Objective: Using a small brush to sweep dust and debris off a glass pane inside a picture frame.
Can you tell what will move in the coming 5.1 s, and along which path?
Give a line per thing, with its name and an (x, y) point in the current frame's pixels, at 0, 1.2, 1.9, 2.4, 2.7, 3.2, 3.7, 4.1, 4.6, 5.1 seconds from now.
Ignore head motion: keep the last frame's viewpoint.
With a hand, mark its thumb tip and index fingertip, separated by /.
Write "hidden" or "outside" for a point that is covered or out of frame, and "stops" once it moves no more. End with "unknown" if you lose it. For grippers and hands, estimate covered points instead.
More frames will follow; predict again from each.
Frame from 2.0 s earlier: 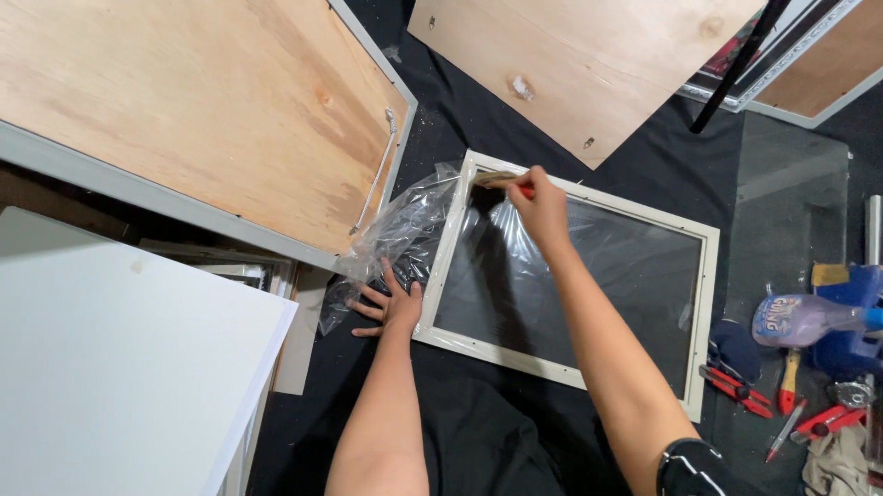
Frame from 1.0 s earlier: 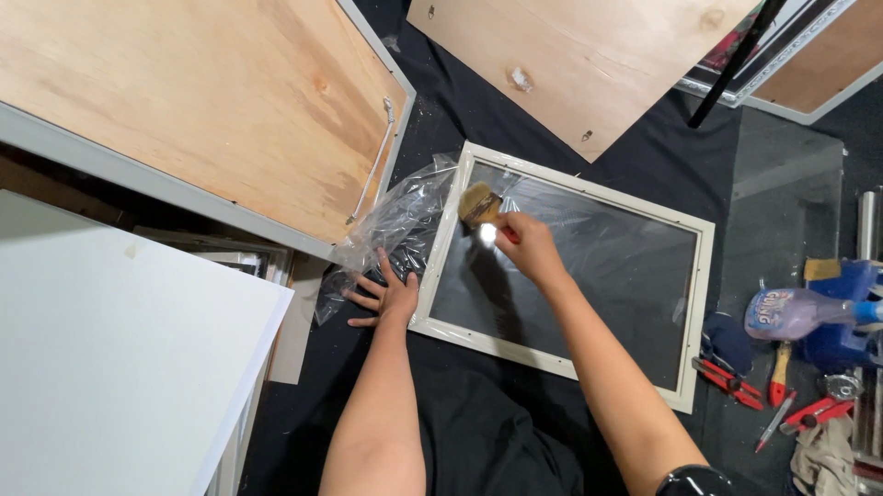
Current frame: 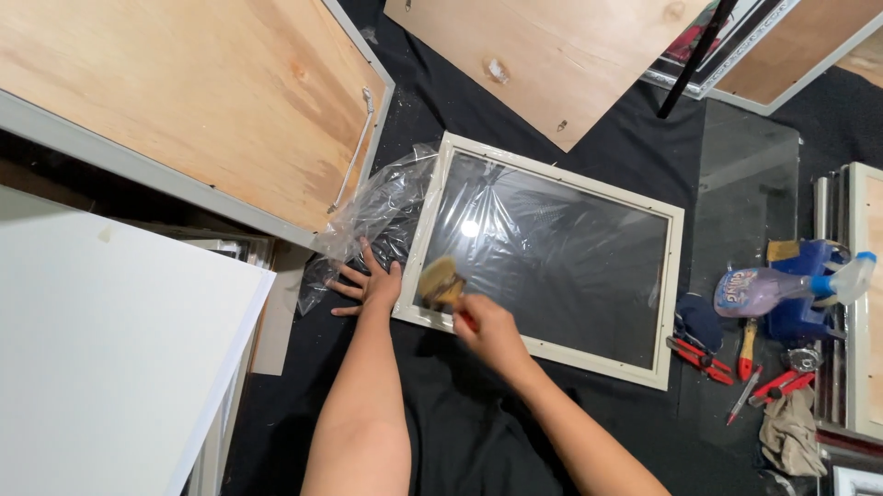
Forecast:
small paintbrush with red-tipped wooden handle: (453, 296) (649, 227) (498, 164) (467, 214) (594, 250) (553, 224) (650, 265) (555, 268) (649, 300) (477, 301)
right hand: (453, 320)/(455, 313) (624, 223)/(644, 234) (486, 162)/(503, 176) (462, 225)/(471, 220) (602, 247)/(603, 246) (529, 223)/(543, 225) (649, 261)/(651, 263) (531, 269)/(546, 272) (643, 297)/(647, 304) (464, 315)/(476, 313)

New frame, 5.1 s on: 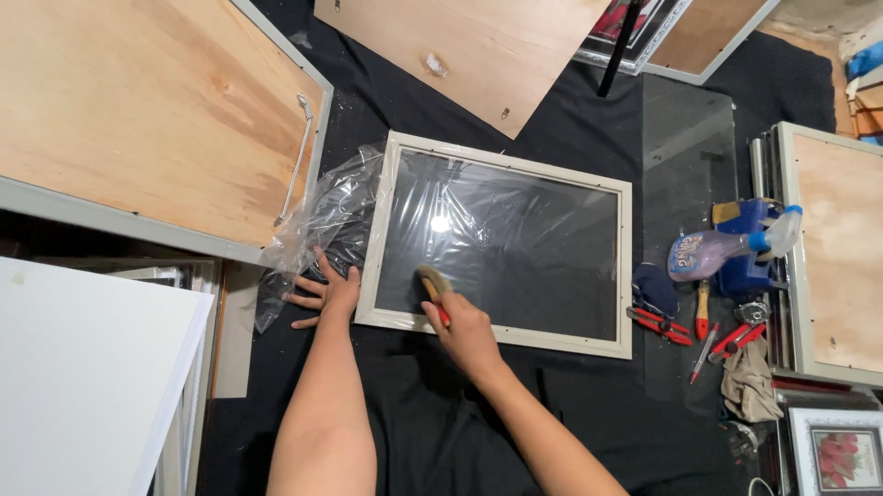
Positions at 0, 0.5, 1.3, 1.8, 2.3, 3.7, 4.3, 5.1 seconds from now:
small paintbrush with red-tipped wooden handle: (436, 293) (572, 314) (449, 272) (439, 168) (409, 321) (508, 185) (542, 238) (566, 291)
right hand: (424, 309)/(437, 306) (565, 310)/(573, 319) (443, 273)/(451, 281) (432, 188)/(437, 171) (421, 360)/(415, 336) (503, 203)/(507, 186) (546, 251)/(549, 240) (581, 301)/(579, 288)

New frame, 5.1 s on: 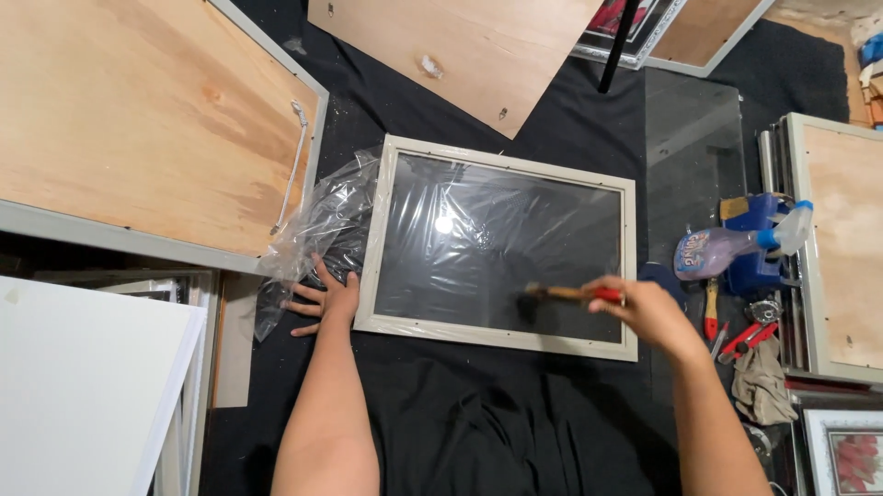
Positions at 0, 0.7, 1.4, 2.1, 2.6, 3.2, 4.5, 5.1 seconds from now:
small paintbrush with red-tipped wooden handle: (568, 293) (577, 287) (605, 233) (619, 208) (625, 265) (625, 353) (462, 297) (642, 294)
left hand: (347, 272)/(314, 258) (344, 270)/(310, 257) (346, 270)/(313, 258) (346, 270)/(311, 257) (345, 270)/(311, 256) (347, 277)/(313, 263) (320, 297)/(325, 290) (327, 281)/(335, 273)
right hand: (583, 304)/(581, 291) (591, 313)/(585, 293) (610, 253)/(612, 236) (625, 223)/(630, 209) (631, 290)/(636, 271) (636, 376)/(637, 358) (438, 303)/(448, 303) (638, 291)/(644, 292)

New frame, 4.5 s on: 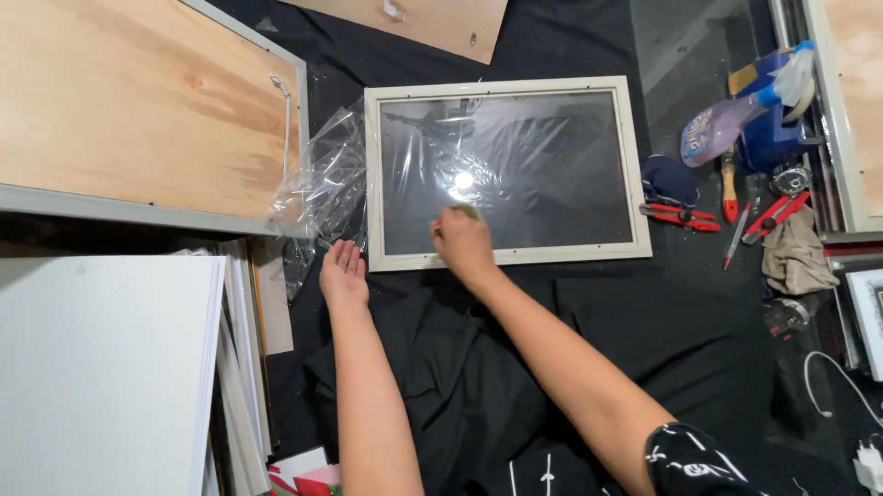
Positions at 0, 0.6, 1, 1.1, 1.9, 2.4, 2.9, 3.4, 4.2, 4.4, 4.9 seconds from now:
small paintbrush with red-tipped wooden handle: (457, 218) (636, 178) (432, 205) (401, 217) (419, 206) (614, 140) (392, 166) (563, 103) (582, 95) (474, 103) (385, 95)
left hand: (333, 246)/(339, 241) (333, 227)/(342, 222) (332, 230)/(342, 226) (332, 230)/(342, 227) (328, 227)/(339, 222) (337, 213)/(346, 209) (336, 218)/(345, 215) (341, 210)/(350, 205) (339, 209)/(349, 204) (340, 212)/(349, 208) (345, 210)/(353, 210)
right hand: (435, 227)/(445, 226) (631, 175)/(639, 177) (411, 221)/(423, 218) (386, 228)/(398, 226) (407, 219)/(418, 218) (611, 136)/(620, 139) (403, 153)/(404, 158) (557, 102)/(565, 105) (574, 100)/(583, 93) (462, 116)/(468, 105) (392, 117)/(385, 103)

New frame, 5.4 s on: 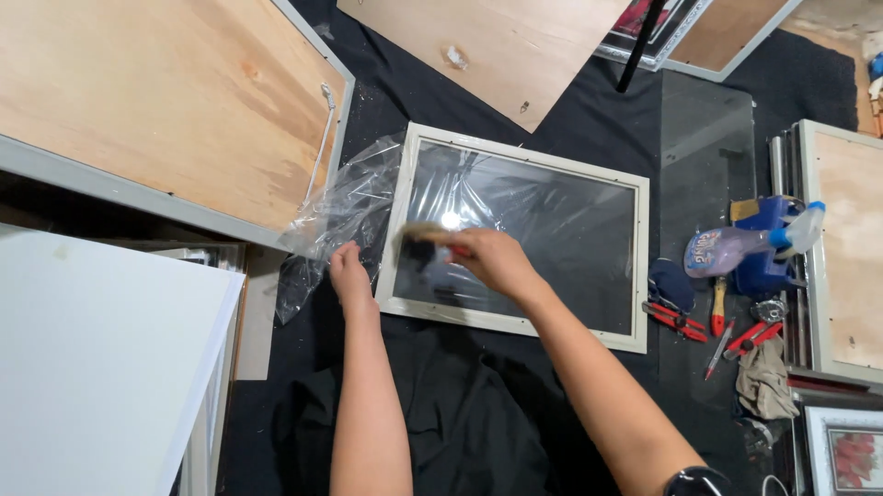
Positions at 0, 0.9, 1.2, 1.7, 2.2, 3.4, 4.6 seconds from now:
small paintbrush with red-tipped wooden handle: (439, 237) (486, 309) (415, 280) (443, 281) (506, 277) (544, 303) (623, 312)
left hand: (353, 247)/(353, 242) (485, 326)/(495, 312) (426, 289)/(419, 285) (455, 291)/(448, 290) (518, 286)/(510, 283) (574, 309)/(566, 302) (634, 329)/(632, 319)
right hand: (445, 264)/(439, 250) (521, 366)/(518, 325) (612, 341)/(608, 337) (619, 324)/(610, 321) (617, 327)/(608, 323) (646, 326)/(634, 328) (662, 333)/(651, 333)

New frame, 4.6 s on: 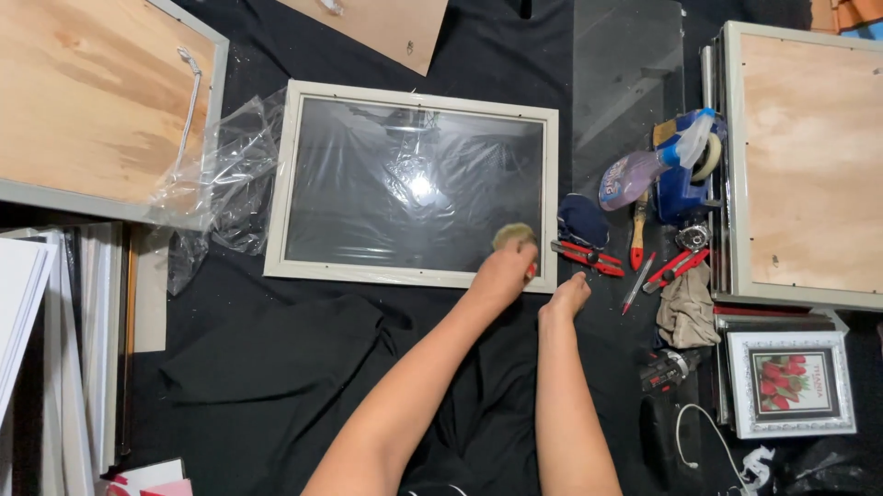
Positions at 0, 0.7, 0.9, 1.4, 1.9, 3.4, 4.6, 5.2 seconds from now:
small paintbrush with red-tipped wooden handle: (520, 252) (333, 224) (409, 218) (393, 208) (403, 224) (369, 153) (322, 129) (347, 130)
left hand: (532, 269)/(529, 259) (355, 228)/(352, 227) (423, 226)/(415, 222) (407, 215)/(397, 217) (434, 236)/(422, 234) (394, 166)/(385, 160) (352, 133)/(337, 136) (380, 139)/(367, 140)
right hand: (585, 272)/(580, 274) (574, 263)/(569, 267) (574, 265)/(568, 266) (570, 260)/(564, 263) (569, 263)/(566, 267) (557, 256)/(566, 260) (555, 234)/(565, 223) (556, 233)/(565, 222)

